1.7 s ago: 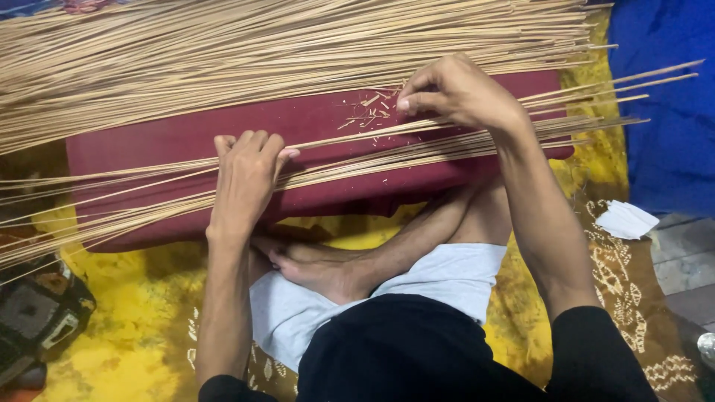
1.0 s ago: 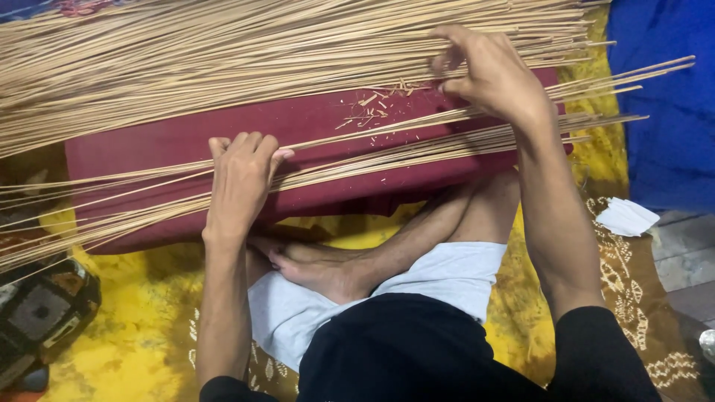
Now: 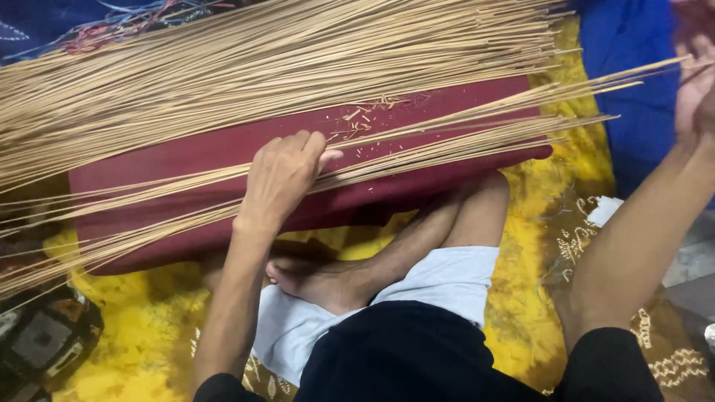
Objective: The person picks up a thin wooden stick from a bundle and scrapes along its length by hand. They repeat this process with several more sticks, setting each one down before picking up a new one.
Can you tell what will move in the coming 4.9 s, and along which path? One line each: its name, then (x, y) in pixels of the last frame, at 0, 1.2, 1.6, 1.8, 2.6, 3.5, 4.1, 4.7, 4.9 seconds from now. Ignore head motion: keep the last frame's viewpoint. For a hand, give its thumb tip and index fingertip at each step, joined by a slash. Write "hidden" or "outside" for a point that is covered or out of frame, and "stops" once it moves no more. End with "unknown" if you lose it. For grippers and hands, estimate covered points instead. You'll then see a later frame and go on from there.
small bunch of thin wooden sticks: (335, 146) (276, 165) (279, 150) (277, 146) (276, 153) stops
left hand: (339, 150)/(309, 154) (357, 155)/(343, 146) (295, 152)/(294, 147) (290, 149)/(294, 145) (304, 154)/(304, 148) (298, 150)/(300, 143) stops
right hand: outside/(689, 13) (421, 135)/(412, 120) (451, 113)/(454, 108) (450, 112)/(448, 106) (448, 119)/(448, 110) (449, 115)/(446, 106) (454, 115)/(450, 109) stops

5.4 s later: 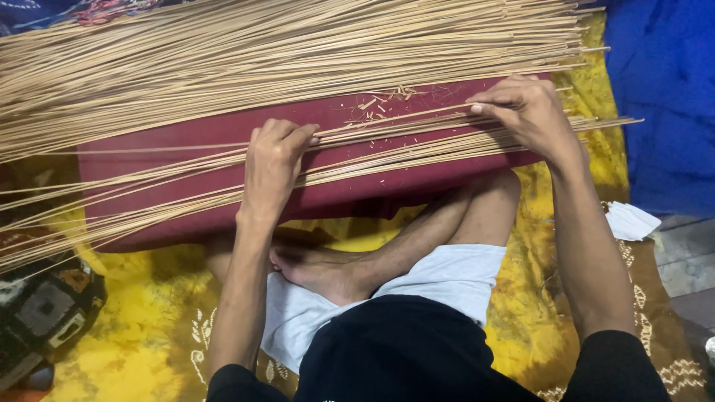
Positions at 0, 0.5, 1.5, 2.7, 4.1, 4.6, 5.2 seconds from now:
small bunch of thin wooden sticks: (290, 145) (287, 151) (288, 148) (278, 155) stops
single thin wooden stick: hidden hidden hidden hidden (544, 161) (537, 167) (503, 183)
left hand: (312, 138)/(316, 127) (313, 152)/(313, 146) (319, 149)/(308, 144) (236, 91)/(248, 73) (253, 194)/(281, 188) (271, 212)/(308, 198) (310, 206)/(333, 201)
right hand: (475, 110)/(473, 102) (468, 133)/(466, 109) (405, 176)/(405, 157) (470, 48)/(470, 41) (501, 141)/(477, 154) (450, 160)/(428, 177) (399, 179)/(393, 157)

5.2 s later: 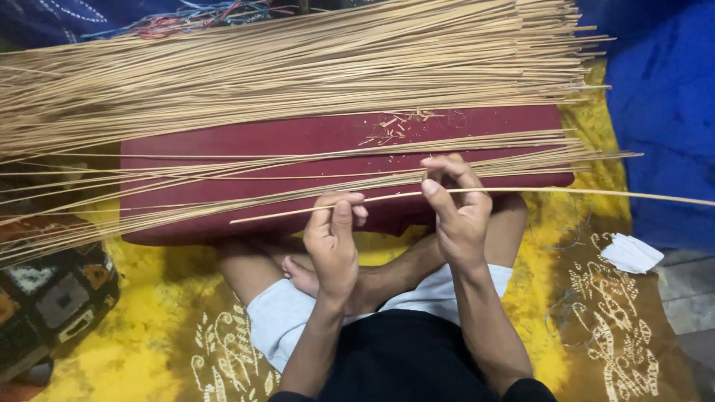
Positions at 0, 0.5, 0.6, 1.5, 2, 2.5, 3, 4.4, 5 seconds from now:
single thin wooden stick: (525, 190) (484, 197) (467, 192) (398, 202) (378, 201) (364, 204) (353, 201) (297, 196) (252, 193)
left hand: (343, 199)/(364, 198) (331, 193)/(352, 195) (344, 192)/(365, 194) (356, 196)/(367, 195) (340, 194)/(348, 192) (350, 195)/(358, 199) (343, 194)/(361, 198) (351, 188)/(363, 190) (363, 192)/(368, 192)
right hand: (426, 182)/(422, 163) (427, 184)/(415, 172) (420, 187)/(409, 175) (414, 191)/(408, 179) (421, 188)/(414, 175) (425, 191)/(419, 182) (433, 186)/(426, 170) (453, 185)/(448, 171) (462, 193)/(429, 195)

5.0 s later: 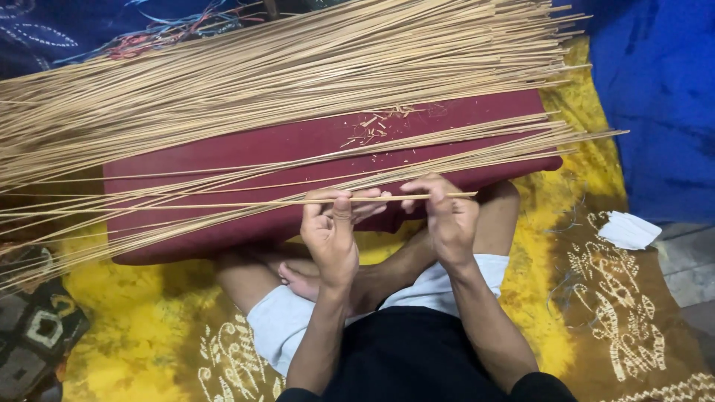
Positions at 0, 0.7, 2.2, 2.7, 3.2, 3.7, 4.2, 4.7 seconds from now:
single thin wooden stick: (229, 205) (228, 200) (248, 211) (273, 207) (273, 210) (275, 216) (271, 211) (274, 203)
left hand: (341, 194)/(347, 192) (322, 192)/(327, 190) (347, 194)/(354, 194) (317, 200)/(334, 197) (313, 203)/(328, 200) (326, 203)/(340, 198) (321, 198)/(335, 192) (315, 195)/(330, 189)
right hand: (440, 185)/(409, 190) (443, 197)/(433, 186) (450, 201)/(420, 184) (434, 176)/(413, 187) (425, 182)/(409, 194) (427, 178)/(411, 192) (387, 217)/(385, 236) (447, 173)/(440, 148)

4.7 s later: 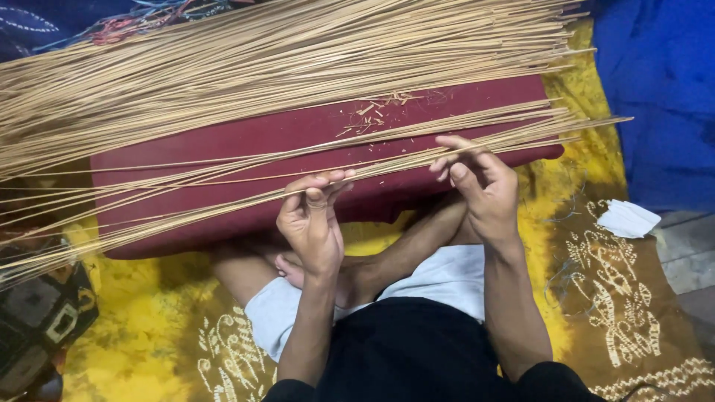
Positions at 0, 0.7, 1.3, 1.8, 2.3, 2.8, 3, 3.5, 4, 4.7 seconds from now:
single thin wooden stick: (268, 198) (266, 195) (266, 204) (258, 207) (257, 205) (240, 216) (239, 214) (240, 217) (237, 207) (238, 209)
left hand: (311, 189)/(325, 183) (287, 192)/(293, 187) (297, 198)/(312, 197) (281, 201)/(294, 199) (293, 199)/(306, 197) (316, 193)/(322, 189) (308, 191)/(312, 186) (313, 192)/(317, 188) (287, 192)/(288, 187) (292, 192)/(296, 187)
right hand: (446, 165)/(440, 139) (570, 143)/(561, 155) (433, 168)/(425, 177) (493, 154)/(484, 162) (423, 179)/(412, 169) (411, 184)/(401, 194) (427, 171)/(417, 164) (394, 176)/(387, 179) (441, 167)/(421, 150) (431, 165)/(421, 172)

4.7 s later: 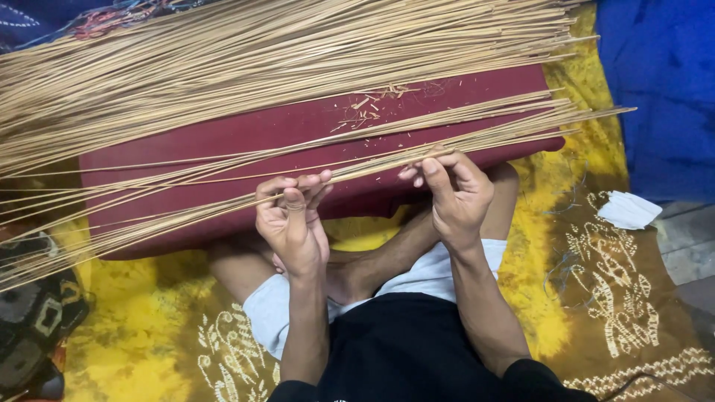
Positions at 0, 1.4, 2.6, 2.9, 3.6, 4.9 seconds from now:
single thin wooden stick: (229, 209) (228, 200) (255, 192) (257, 194) (258, 198) (245, 189)
left hand: (284, 190)/(289, 185) (352, 177)/(338, 165) (298, 181)/(304, 176) (289, 183)/(294, 179) (282, 191)/(288, 188) (294, 179)/(299, 171)
right hand: (425, 161)/(415, 168) (419, 167)/(414, 169) (531, 143)/(496, 145) (503, 146)/(489, 136) (497, 136)/(491, 138) (410, 155)/(399, 157)

